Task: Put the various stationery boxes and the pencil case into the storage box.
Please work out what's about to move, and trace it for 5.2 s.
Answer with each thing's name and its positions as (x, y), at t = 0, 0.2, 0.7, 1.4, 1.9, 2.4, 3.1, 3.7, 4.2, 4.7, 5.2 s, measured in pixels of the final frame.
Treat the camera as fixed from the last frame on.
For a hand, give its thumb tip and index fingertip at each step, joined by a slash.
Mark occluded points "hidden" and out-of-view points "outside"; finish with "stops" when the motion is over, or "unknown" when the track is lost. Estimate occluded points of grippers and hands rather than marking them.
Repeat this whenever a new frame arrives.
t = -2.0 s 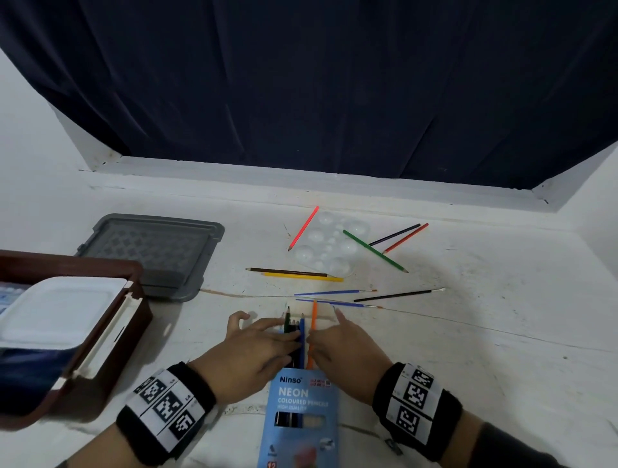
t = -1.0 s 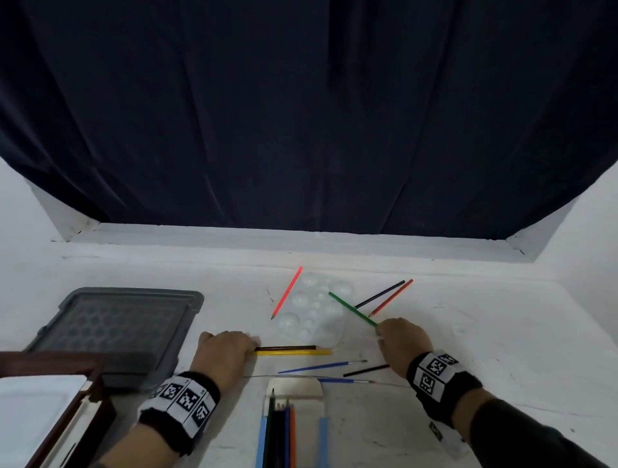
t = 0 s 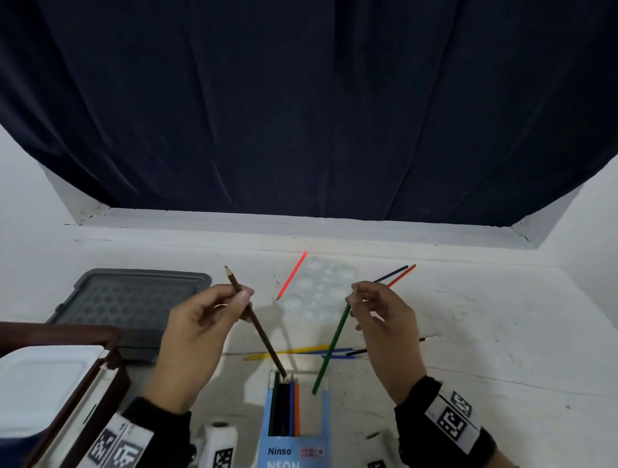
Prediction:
brown pencil: (257, 323) (292, 357) (303, 395) (301, 412) stops
green pencil: (332, 345) (325, 363) (318, 381) (311, 408) (308, 412) stops
yellow pencil: (287, 352) (287, 352) (287, 352) (287, 352) (290, 351) (260, 286) (267, 342) (308, 366) (308, 393) (309, 412) (317, 411)
red pencil: (398, 278) (398, 278) (398, 278) (398, 278) (398, 278) (398, 278) (364, 277) (328, 370) (319, 392) (319, 411) (318, 410)
left hand: (246, 300)/(255, 296) (285, 331)/(291, 327) (313, 380)/(299, 362) (270, 357)/(280, 351) (256, 347)/(264, 349) (239, 303)/(239, 293) (239, 300)/(248, 291) (305, 311)/(310, 313) (313, 360)/(306, 357) (317, 402)/(313, 365) (287, 304)/(294, 296)
right hand: (355, 297)/(353, 289) (340, 315)/(338, 310) (319, 345)/(313, 319) (303, 388)/(307, 376) (323, 356)/(324, 366) (390, 300)/(373, 296) (360, 277)/(353, 273) (336, 335)/(337, 316) (313, 379)/(315, 343) (314, 389)/(314, 374) (357, 303)/(348, 304)

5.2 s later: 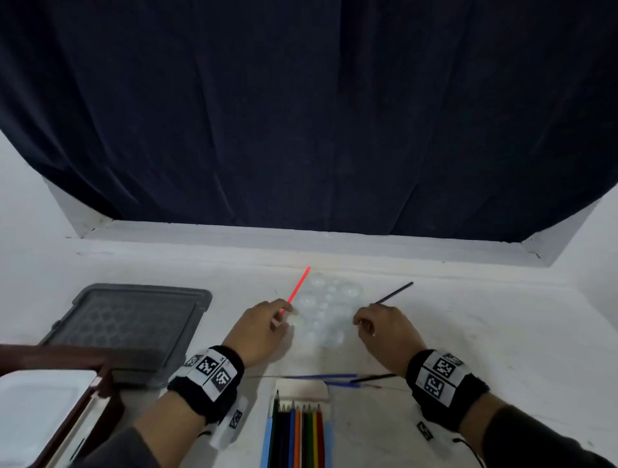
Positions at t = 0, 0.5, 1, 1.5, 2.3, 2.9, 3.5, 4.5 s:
blue coloured pencil box: (296, 446) (296, 446) (296, 446) (296, 446) (296, 446) outside outside outside
neon pink pencil: (295, 290) (296, 282) (277, 299) (279, 375) (302, 416) (297, 451) (301, 372) (301, 372)
dark purple pencil: (390, 295) (387, 295) (362, 304) (334, 358) (316, 405) (310, 441) (311, 372) (311, 372)
left hand: (289, 324)/(297, 314) (285, 315)/(287, 307) (263, 316)/(263, 315) (270, 338)/(268, 330) (309, 376)/(294, 380) (303, 426)/(309, 400) (276, 426)/(284, 399) (273, 387)/(279, 375)
right hand: (362, 323)/(353, 324) (387, 310)/(372, 302) (370, 319)/(366, 310) (338, 340)/(335, 327) (310, 382)/(319, 363) (321, 390)/(319, 391) (319, 411)/(314, 409) (321, 396)/(317, 384)

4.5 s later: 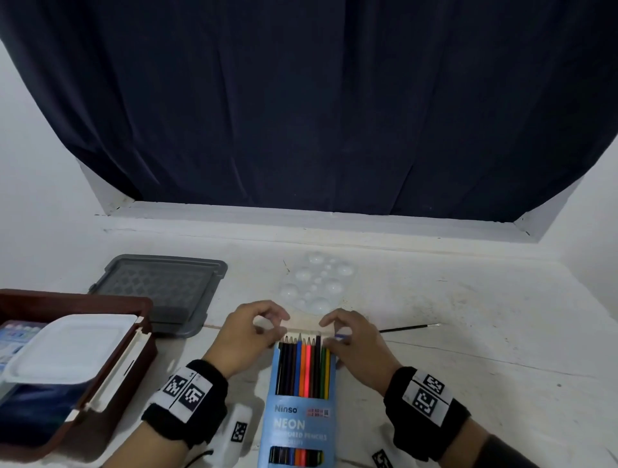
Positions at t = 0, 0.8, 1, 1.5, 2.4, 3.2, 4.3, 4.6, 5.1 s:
blue coloured pencil box: (301, 413) (309, 333) (305, 337) (300, 333) (297, 370) (323, 401) (298, 401) (285, 384) (274, 355)
left hand: (285, 331)/(290, 321) (279, 248)/(285, 247) (275, 246)/(280, 249) (272, 253)/(281, 259) (274, 330)/(274, 312) (271, 320)/(269, 316) (266, 329)/(267, 324) (262, 320)/(261, 314) (262, 329)/(242, 286)
right hand: (325, 339)/(321, 328) (332, 255)/(321, 253) (325, 263)/(320, 255) (327, 262)/(313, 256) (321, 319)/(311, 318) (319, 321)/(318, 314) (307, 332)/(310, 326) (292, 382)/(300, 333) (288, 397)/(290, 347)

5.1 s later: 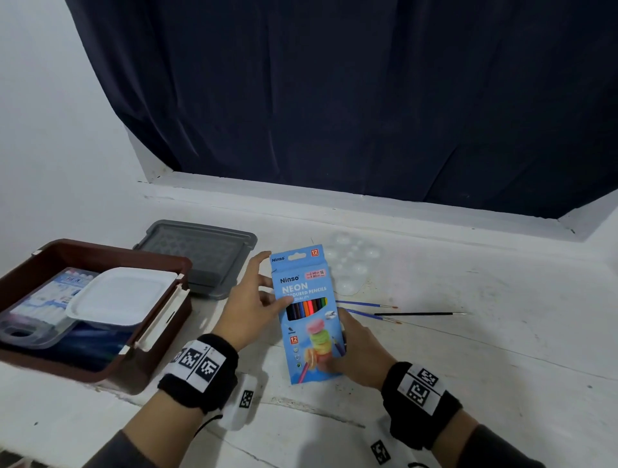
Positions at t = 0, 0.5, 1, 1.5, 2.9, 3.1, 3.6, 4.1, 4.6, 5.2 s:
blue coloured pencil box: (307, 316) (318, 323) (322, 324) (319, 311) (65, 339) (70, 316) (60, 343) (82, 351) (58, 353) (58, 353)
left hand: (290, 297)/(274, 255) (298, 307)/(298, 296) (304, 347)/(287, 339) (252, 277)/(251, 262) outside outside outside outside (43, 321)/(43, 308) (303, 315)/(306, 301)
right hand: (311, 361)/(316, 317) (323, 354)/(330, 320) (325, 331)/(329, 312) (332, 307)/(326, 294) outside (11, 301)/outside (13, 340)/(1, 332) (44, 342)/(32, 338) (109, 323)/(106, 319) (396, 320)/(388, 318)

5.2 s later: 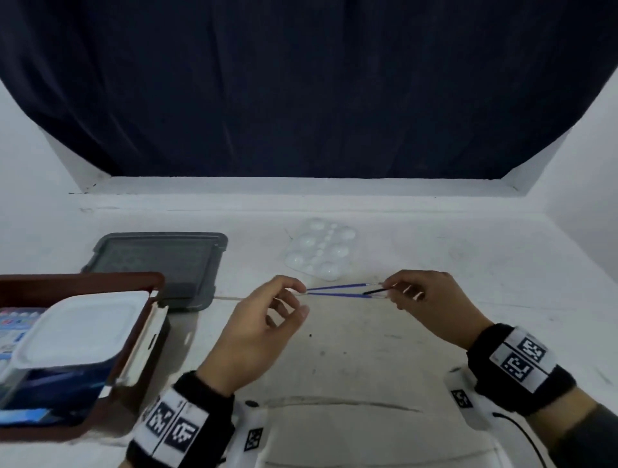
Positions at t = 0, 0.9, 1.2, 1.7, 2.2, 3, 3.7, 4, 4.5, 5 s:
pair of blue paintbrushes: (340, 290) (354, 296) (348, 302) (323, 283) (362, 300) (382, 214) (306, 223) (198, 248) (62, 300) (77, 317)
black paintbrush: (384, 290) (404, 283) (399, 274) (400, 274) (375, 298) (391, 204) (315, 208) (206, 232) (58, 293) (75, 314)
left hand: (306, 307)/(306, 293) (340, 295)/(334, 295) (337, 305)/(331, 307) (323, 291)/(314, 300) (361, 301)/(361, 313) (332, 224)/(351, 239) (273, 222)/(311, 219) (120, 250)/(137, 244) outside outside
right hand: (392, 294)/(386, 293) (426, 275)/(421, 278) (414, 275)/(411, 268) (418, 271)/(413, 272) (376, 292)/(383, 284) (389, 198)/(388, 198) (300, 221)/(300, 220) (189, 248)/(195, 249) (56, 303)/(63, 300) (82, 323)/(88, 312)

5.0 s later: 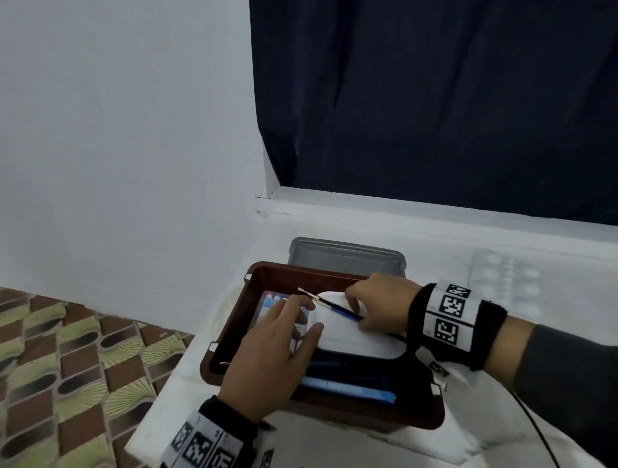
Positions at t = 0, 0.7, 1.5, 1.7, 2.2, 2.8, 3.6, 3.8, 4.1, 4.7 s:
pair of blue paintbrushes: (348, 314) (364, 315) (364, 315) (364, 315) (364, 315) (364, 315) hidden hidden hidden hidden
black paintbrush: (346, 310) (359, 313) (359, 313) (359, 313) (359, 313) (359, 313) hidden hidden hidden hidden
white paint palette: (505, 284) (505, 284) (472, 314) (472, 315) (479, 320) (396, 245) (340, 335) (345, 339) (341, 342) (341, 342)
left hand: (322, 324)/(320, 311) (441, 339)/(443, 331) (461, 338)/(452, 322) (459, 338)/(451, 323) (460, 335)/(456, 324) (387, 306)/(379, 300) (239, 288)/(249, 274) (234, 270)/(247, 259) (248, 235)/(256, 235) (285, 244)/(286, 256)
right hand: (360, 320)/(356, 310) (473, 309)/(478, 311) (502, 361)/(500, 322) (508, 351)/(498, 326) (548, 306)/(538, 318) (511, 266)/(475, 244) (356, 372)/(339, 335) (360, 331)/(350, 309) (411, 254)/(405, 256) (386, 271)/(390, 273)

